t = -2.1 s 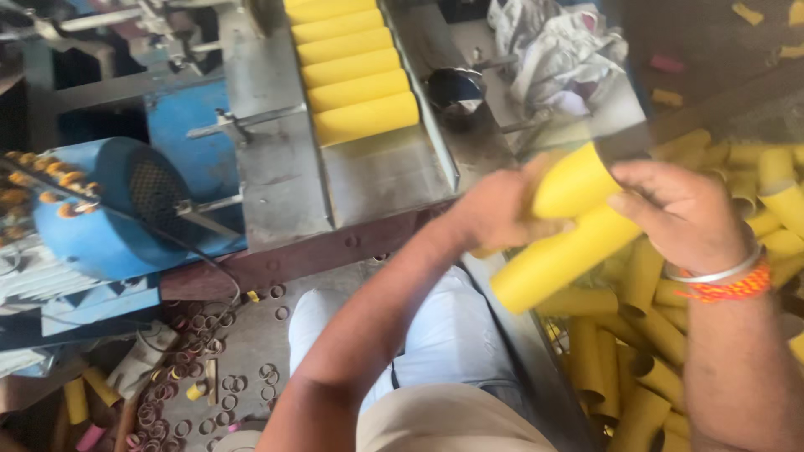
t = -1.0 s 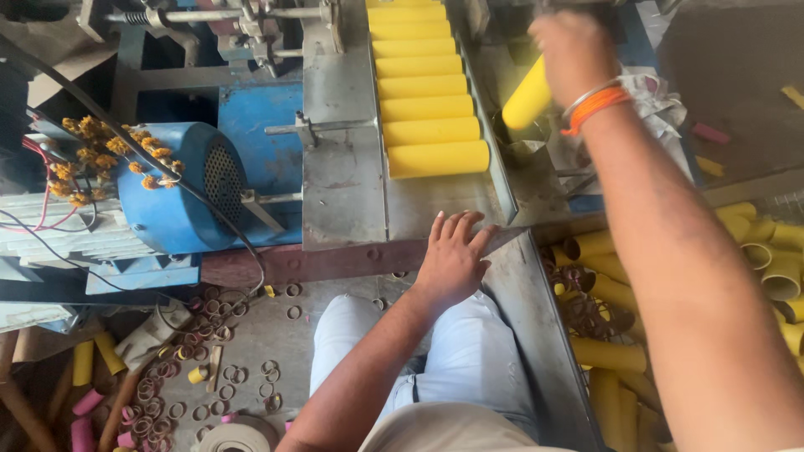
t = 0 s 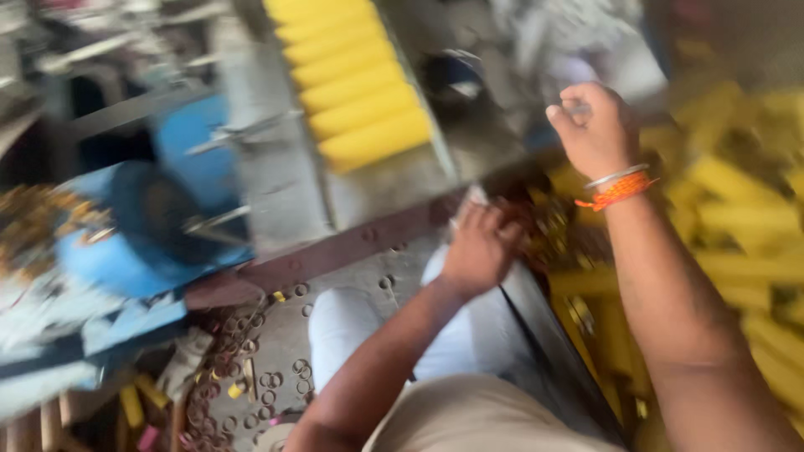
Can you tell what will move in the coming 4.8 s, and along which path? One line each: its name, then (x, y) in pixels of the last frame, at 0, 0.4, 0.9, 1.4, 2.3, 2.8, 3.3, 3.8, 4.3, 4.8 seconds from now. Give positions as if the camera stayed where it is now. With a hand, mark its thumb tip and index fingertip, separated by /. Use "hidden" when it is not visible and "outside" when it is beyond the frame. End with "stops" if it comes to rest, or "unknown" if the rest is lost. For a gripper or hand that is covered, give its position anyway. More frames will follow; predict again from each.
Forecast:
yellow paper tube: hidden hidden hidden (528, 219) (359, 94) stops
yellow paper tube: hidden hidden hidden hidden (623, 209) (368, 164) (356, 112) stops
yellow paper tube: hidden hidden hidden hidden hidden hidden hidden (581, 156) (380, 141) (368, 110)
yellow paper tube: hidden hidden hidden hidden hidden hidden hidden (589, 211) (396, 175) (369, 144)
left hand: (520, 243)/(522, 222) (544, 254)/(541, 229) (541, 259)/(538, 225) (538, 234)/(557, 187) (531, 235)/(534, 164) (397, 182)/(398, 128) (433, 199)/(426, 156) (463, 218)/(436, 150) (389, 200)/(375, 161) (507, 216)/(502, 182)
right hand: (551, 115)/(563, 104) (596, 275)/(617, 263) (631, 274)/(662, 250) (600, 265)/(609, 260) (660, 251)/(689, 230) (588, 287)/(582, 268) (544, 325)/(534, 309) (660, 170)/(663, 159) (425, 131)/(426, 117) (620, 258)/(623, 257)

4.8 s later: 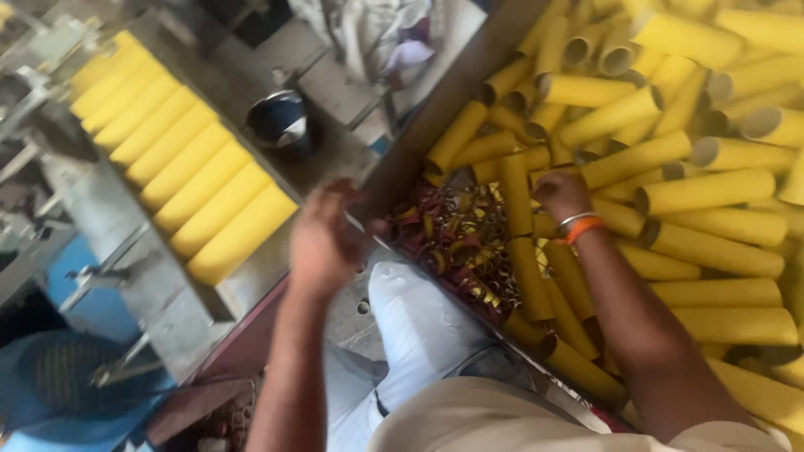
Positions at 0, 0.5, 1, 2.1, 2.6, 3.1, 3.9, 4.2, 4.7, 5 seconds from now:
yellow paper tube: hidden (465, 141) (463, 131) (234, 232) (189, 214) stops
yellow paper tube: hidden hidden hidden (260, 250) (211, 243) stops
yellow paper tube: hidden hidden hidden hidden hidden hidden (253, 222) (236, 249) (205, 237) (205, 237)
yellow paper tube: hidden hidden hidden hidden hidden hidden (305, 241) (283, 317) hidden hidden
left hand: (378, 230)/(356, 201) (464, 226)/(452, 215) (454, 223)/(442, 207) (271, 261)/(242, 226) (464, 265)/(447, 237) (449, 254)/(439, 232) (311, 287)/(258, 258) (296, 361)/(250, 338) outside (303, 411)/(289, 404)
right hand: (530, 188)/(534, 184) (477, 197)/(456, 182) (458, 136)/(457, 138) (380, 154)/(378, 136) (495, 275)/(486, 264) (520, 238)/(517, 231) (306, 180)/(295, 160) (258, 201)/(248, 187) (285, 192)/(282, 178) (520, 201)/(518, 194)

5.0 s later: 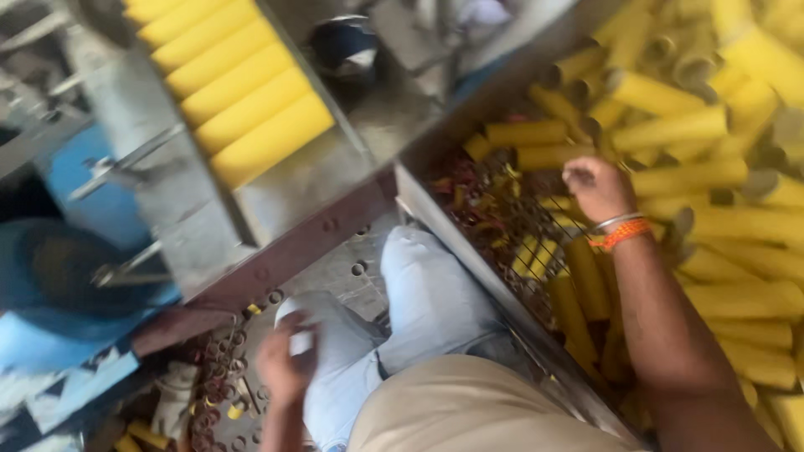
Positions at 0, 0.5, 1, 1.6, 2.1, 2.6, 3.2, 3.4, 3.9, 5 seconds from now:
yellow paper tube: hidden hidden hidden hidden hidden hidden hidden (544, 171) (274, 121) (294, 124)
yellow paper tube: hidden hidden hidden hidden hidden hidden hidden (544, 226) (265, 176) (319, 134)
left hand: (308, 331)/(297, 320) (507, 226)/(501, 193) (501, 234)/(495, 190) (328, 175)/(278, 122) (391, 185)/(390, 150) (491, 236)/(491, 208) (498, 230)/(489, 194) (513, 244)/(493, 165) (327, 177)/(284, 125) (288, 127)/(286, 106)
right hand: (565, 177)/(564, 170) (550, 264)/(544, 253) (549, 244)/(550, 242) (309, 98)/(300, 76) (504, 179)/(504, 163) (514, 276)/(516, 272) (562, 266)/(543, 265) (603, 188)/(570, 183) (324, 107)/(295, 63) (534, 164)/(536, 153)

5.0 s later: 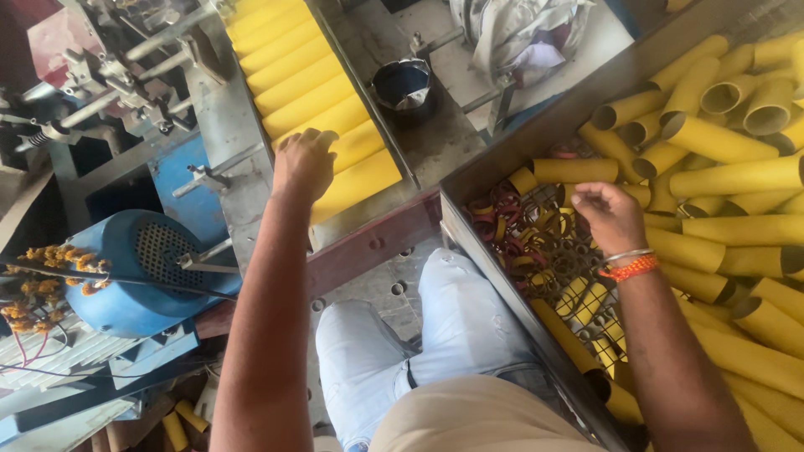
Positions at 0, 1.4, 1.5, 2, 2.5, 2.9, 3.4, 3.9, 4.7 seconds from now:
yellow paper tube: (342, 152) (284, 117) (284, 117) (284, 117) (284, 117) (284, 117) hidden hidden hidden
yellow paper tube: hidden (635, 235) (617, 231) (433, 122) (320, 150) (291, 117) stops
yellow paper tube: hidden (623, 261) (605, 260) (446, 176) (334, 178) (303, 149) stops
left hand: (336, 154)/(336, 136) (512, 248)/(512, 222) (513, 246)/(515, 219) (455, 217)/(438, 163) (341, 201)/(316, 157) (486, 227)/(484, 183) (514, 258)/(520, 226) (520, 252)/(513, 226) (344, 181)/(334, 141)
right hand: (572, 199)/(574, 189) (663, 248)/(688, 230) (648, 246)/(671, 228) (516, 126)/(525, 90) (403, 126)/(406, 115) (553, 268)/(555, 263) (545, 347)/(531, 324) (537, 349)/(524, 329) (473, 198)/(466, 184)

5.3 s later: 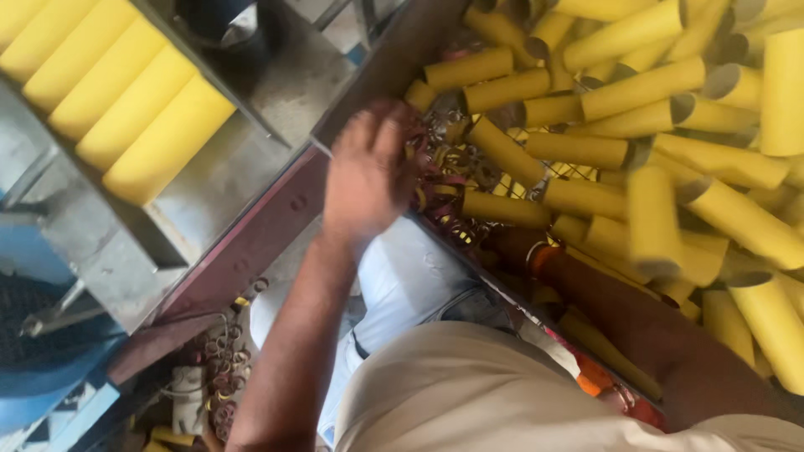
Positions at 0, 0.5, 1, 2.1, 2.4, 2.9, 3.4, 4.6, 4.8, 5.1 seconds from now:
yellow paper tube: hidden hidden (482, 128) (140, 127) (140, 127) (140, 127) (140, 127) (140, 127) (140, 127) hidden
yellow paper tube: hidden hidden (492, 188) (167, 165) (167, 165) (167, 165) (167, 165) (167, 165) (167, 165) hidden
yellow paper tube: hidden hidden hidden hidden hidden hidden (306, 85) (151, 138) stops
yellow paper tube: hidden hidden hidden hidden hidden hidden (375, 135) (175, 170) stops
left hand: (411, 160)/(405, 111) (440, 181)/(434, 152) (458, 194)/(433, 133) (297, 167)/(262, 121) (447, 182)/(432, 138) (438, 174)/(422, 134) (354, 216)/(266, 154) (457, 185)/(442, 140) (457, 184)/(445, 154) (440, 169)/(430, 159)
right hand: (496, 257)/(488, 242) (460, 183)/(460, 171) (504, 118)/(491, 107) (476, 90)/(475, 83) (477, 173)/(481, 151) (467, 181)/(477, 163) (432, 69)/(416, 51) (489, 196)/(482, 165) (498, 143)/(498, 117) (536, 97)/(547, 83)

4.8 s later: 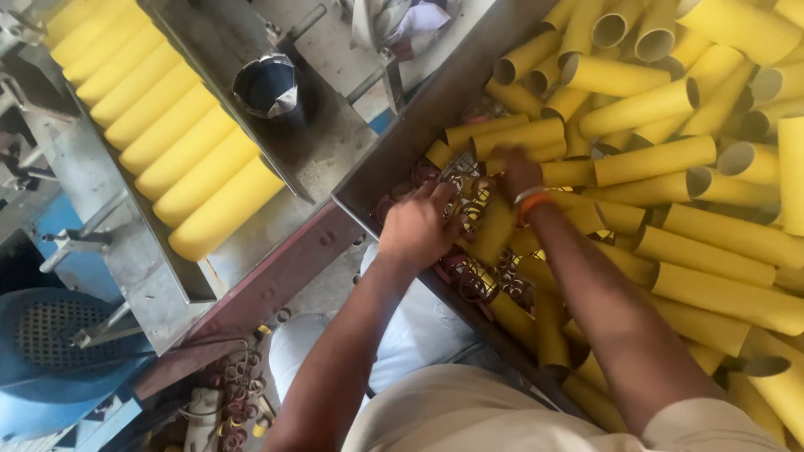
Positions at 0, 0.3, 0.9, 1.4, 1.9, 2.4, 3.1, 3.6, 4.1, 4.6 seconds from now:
yellow paper tube: (518, 138) (509, 135) (400, 127) (209, 208) (215, 194) (179, 182) stops
yellow paper tube: hidden (511, 167) (458, 155) (280, 217) (251, 213) (200, 209) stops
yellow paper tube: hidden hidden hidden hidden hidden (466, 144) (471, 131) (415, 192) outside (82, 307)
yellow paper tube: hidden hidden hidden hidden hidden (514, 154) (493, 165) (489, 183) (325, 205) (242, 229)
left hand: (461, 215)/(450, 188) (445, 202)/(436, 192) (419, 233)/(395, 186) (317, 230)/(263, 195) (247, 230)/(222, 198) (443, 218)/(425, 183) (441, 222)/(430, 201) (440, 226)/(425, 200) (322, 249)/(297, 210) (232, 248)/(218, 225)
right hand: (502, 176)/(502, 152) (539, 134)/(549, 121) (526, 95)/(518, 72) (295, 142)/(281, 110) (315, 131)/(313, 116) (518, 185)/(527, 180) (509, 142)/(517, 114) (507, 143)/(506, 138) (362, 117)/(365, 103) (246, 166)/(241, 157)

